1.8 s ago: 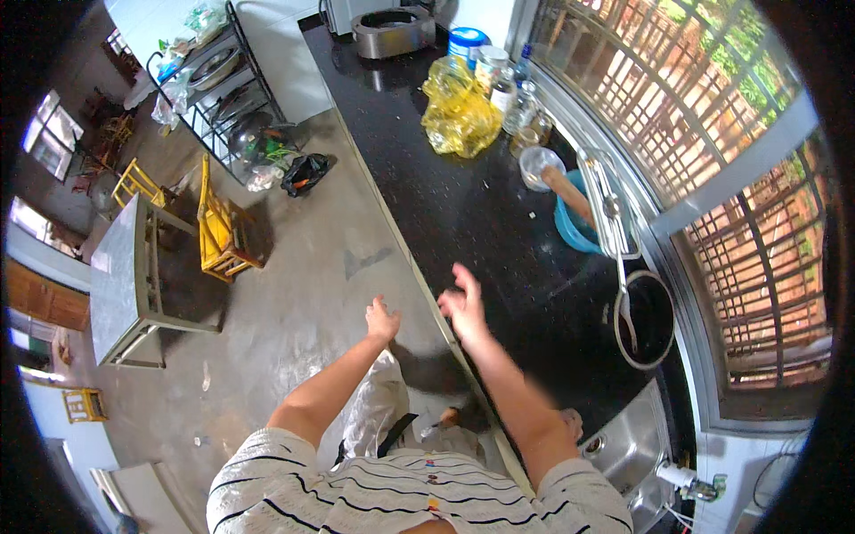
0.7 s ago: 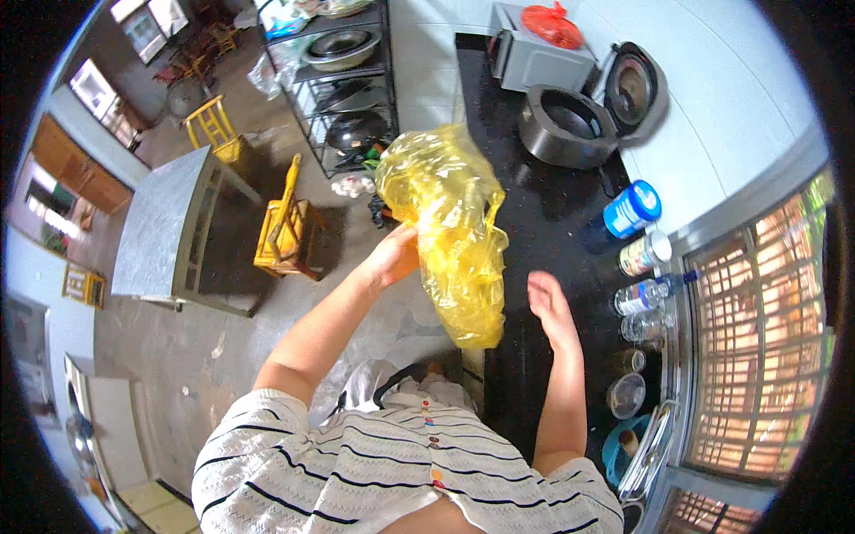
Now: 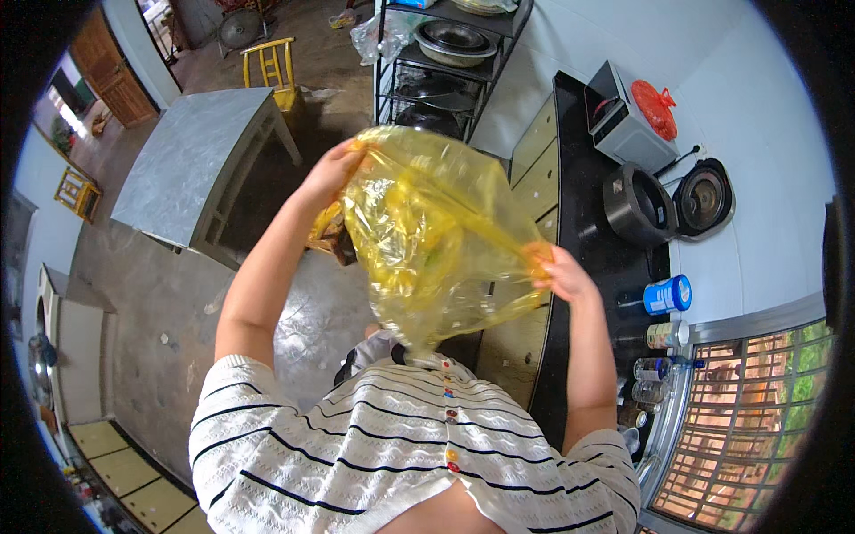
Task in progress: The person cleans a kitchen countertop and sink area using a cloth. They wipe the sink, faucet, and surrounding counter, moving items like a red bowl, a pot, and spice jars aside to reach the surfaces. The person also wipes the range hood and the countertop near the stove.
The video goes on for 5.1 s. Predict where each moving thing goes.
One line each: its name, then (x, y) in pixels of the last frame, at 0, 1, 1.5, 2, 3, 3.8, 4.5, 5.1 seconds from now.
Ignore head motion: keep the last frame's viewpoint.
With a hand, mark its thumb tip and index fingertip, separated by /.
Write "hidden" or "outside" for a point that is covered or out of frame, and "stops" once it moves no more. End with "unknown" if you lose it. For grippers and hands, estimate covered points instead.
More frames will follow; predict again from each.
yellow plastic bag: (434, 234) (425, 186) (447, 232) (430, 188) (413, 241) (422, 244) (488, 216) (481, 155)
left hand: (364, 152)/(374, 145) (326, 223)/(333, 212) (404, 257)/(451, 246) (406, 217)/(405, 223) (422, 221)/(429, 206) (438, 234)/(445, 224) (464, 199)/(460, 180) (474, 148)/(468, 126)
right hand: (536, 264)/(528, 246) (569, 162)/(559, 147) (542, 126)/(531, 122) (540, 168)/(554, 121) (447, 236)/(438, 228) (439, 225)/(439, 207) (490, 198)/(496, 185) (482, 152)/(494, 139)

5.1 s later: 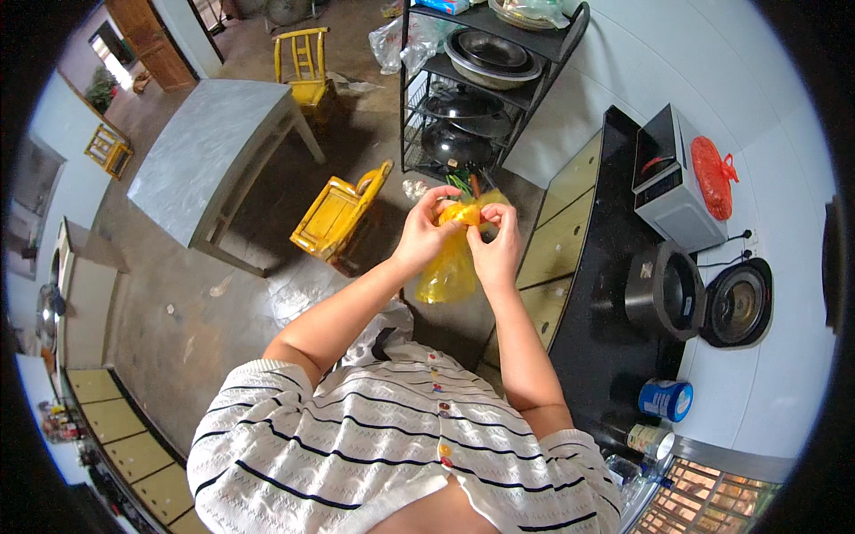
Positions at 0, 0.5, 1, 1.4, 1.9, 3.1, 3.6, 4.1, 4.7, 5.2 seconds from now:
yellow plastic bag: (452, 256) (415, 104) (475, 67) (479, 32) (456, 6) (475, 16) outside (482, 11) hidden hidden
left hand: (462, 225)/(460, 193) (452, 132)/(456, 116) (477, 117)/(478, 82) (476, 109)/(473, 70) (465, 56)/(468, 46) (484, 19)/(474, 1) (483, 29)/(484, 21) (479, 18)/(460, 5) (440, 491)/(475, 510) outside
right hand: (474, 228)/(489, 216) (459, 139)/(468, 125) (494, 101)/(493, 102) (496, 91)/(491, 92) (483, 44)/(482, 29) (494, 1)/outside (485, 7)/outside (543, 233)/(568, 235) (401, 521)/(401, 519) outside

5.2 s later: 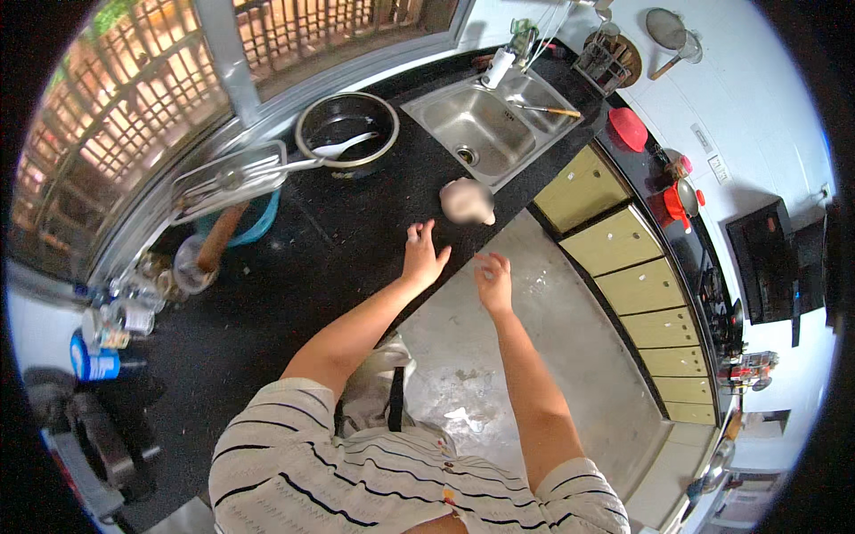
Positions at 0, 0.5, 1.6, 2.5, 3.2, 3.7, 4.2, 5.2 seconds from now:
pinkish-beige cleaning cloth: (466, 202) (468, 196) (528, 135) (545, 98) (513, 123) (494, 138) (496, 152) (504, 163)
left hand: (449, 249)/(430, 220) (447, 199)/(448, 199) (490, 146)/(496, 156) (521, 105)/(529, 101) (488, 128)/(481, 135) (506, 140)/(488, 145) (463, 209)/(454, 206) (489, 187)/(479, 178)
right hand: (478, 269)/(477, 255) (474, 203)/(482, 191) (552, 118)/(545, 119) (512, 86)/(498, 92) (460, 124)/(461, 126) (459, 132)/(458, 141) (494, 94)/(483, 107) (469, 163)/(447, 151)

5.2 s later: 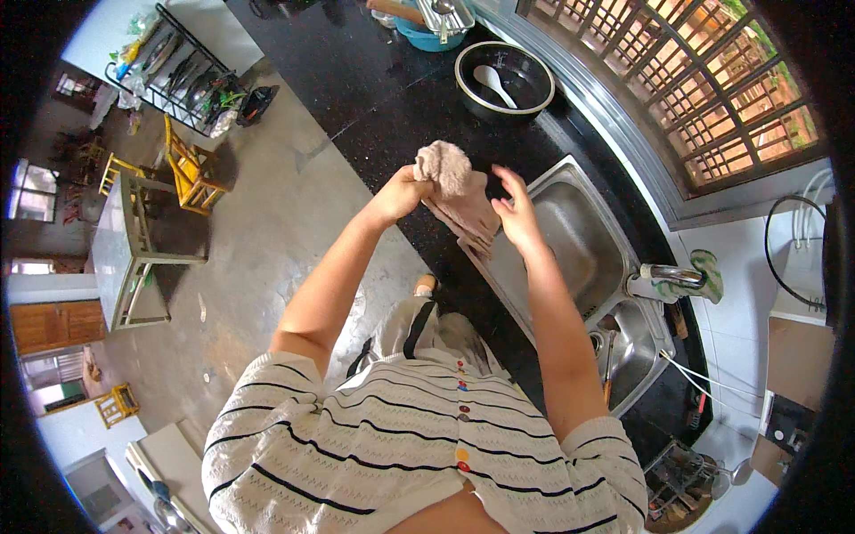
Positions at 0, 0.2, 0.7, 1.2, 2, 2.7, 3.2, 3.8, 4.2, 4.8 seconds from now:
pinkish-beige cleaning cloth: (457, 194) (455, 184) (427, 151) (449, 186) (545, 160) (478, 186) (464, 197) (358, 130) (313, 87) (338, 51)
black inner pot with white rice paddle: (504, 80) (504, 80) (504, 80) (504, 80) (504, 80) (497, 83) (437, 94) (323, 53) (297, 24) (297, 15)
left hand: (433, 189)/(447, 181) (427, 181)/(449, 163) (353, 119)/(361, 110) (428, 203)/(436, 173) (534, 182)/(538, 154) (481, 108)/(463, 105) (415, 126)/(400, 122) (314, 87)/(310, 88) (291, 51)/(293, 55) (345, 56)/(345, 42)
right hand: (491, 203)/(497, 168) (478, 199)/(468, 167) (520, 170)/(521, 153) (460, 198)/(490, 185) (549, 156)/(567, 144) (467, 184)/(513, 174) (449, 194)/(477, 176) (344, 145)/(343, 123) (302, 94)/(302, 77) (350, 50)/(357, 37)

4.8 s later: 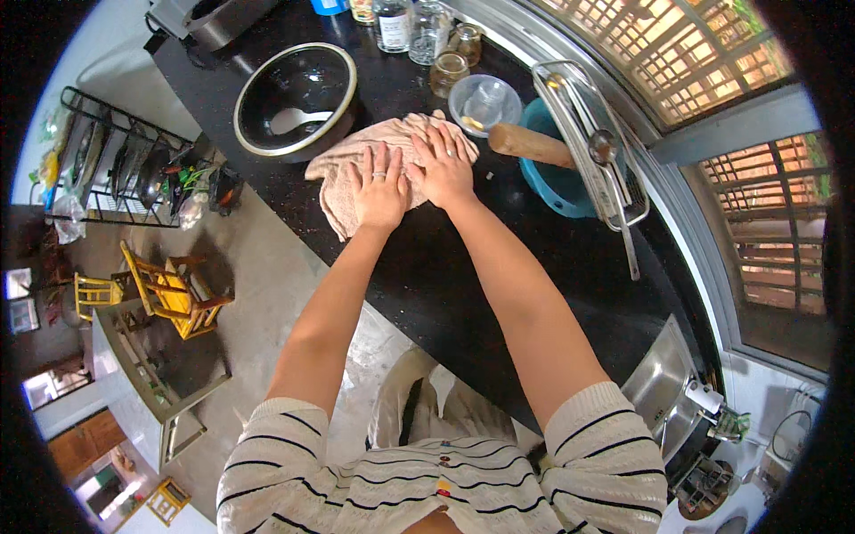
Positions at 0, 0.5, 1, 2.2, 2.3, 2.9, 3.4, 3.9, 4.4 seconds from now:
pinkish-beige cleaning cloth: (391, 167) (518, 303) (548, 269) (576, 406) (577, 418) (626, 457) (613, 451) (681, 376) (689, 356)
left hand: (405, 177)/(399, 149) (527, 327)/(534, 301) (547, 290)/(541, 259) (557, 422)/(578, 412) (555, 435)/(576, 426) (618, 468)/(635, 463) (596, 463)/(615, 452) (665, 380)/(679, 377) (683, 367)/(695, 360)
right hand: (411, 165)/(418, 137) (539, 316)/(557, 290) (555, 268)/(558, 247) (567, 417)/(588, 412) (567, 430)/(587, 426) (622, 460)/(634, 463) (604, 451)/(616, 456) (678, 383)/(689, 384) (702, 357)/(708, 371)

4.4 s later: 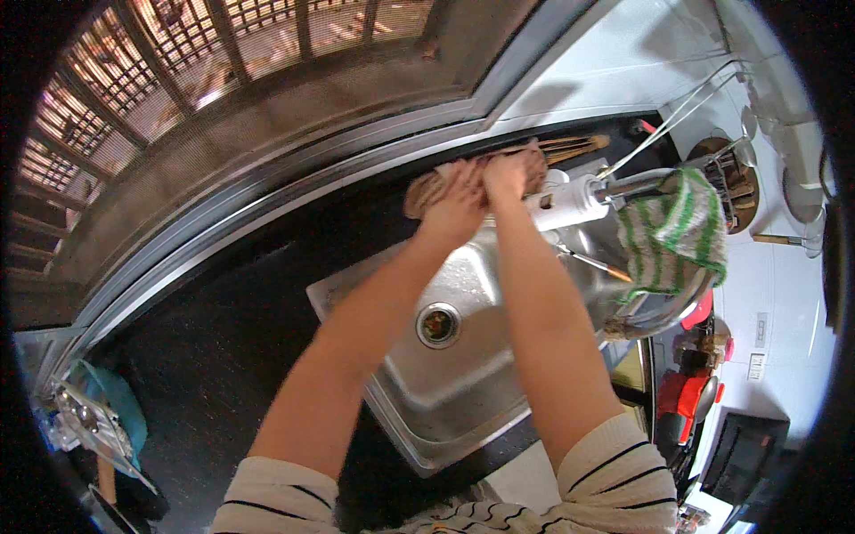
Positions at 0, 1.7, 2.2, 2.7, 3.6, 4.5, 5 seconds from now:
pinkish-beige cleaning cloth: (474, 180) (278, 234) (410, 158) (458, 167) (364, 240) (418, 233) (226, 312)
left hand: (480, 209)/(483, 178) (282, 291)/(289, 261) (375, 194)/(396, 164) (449, 197)/(462, 169) (358, 279)/(366, 243) (406, 264)/(422, 235) (225, 345)/(214, 319)
right hand: (496, 148)/(528, 141) (331, 250)/(334, 219) (422, 156)/(445, 134) (472, 166)/(492, 153) (385, 232)/(407, 197) (444, 234)/(454, 205) (236, 315)/(234, 278)

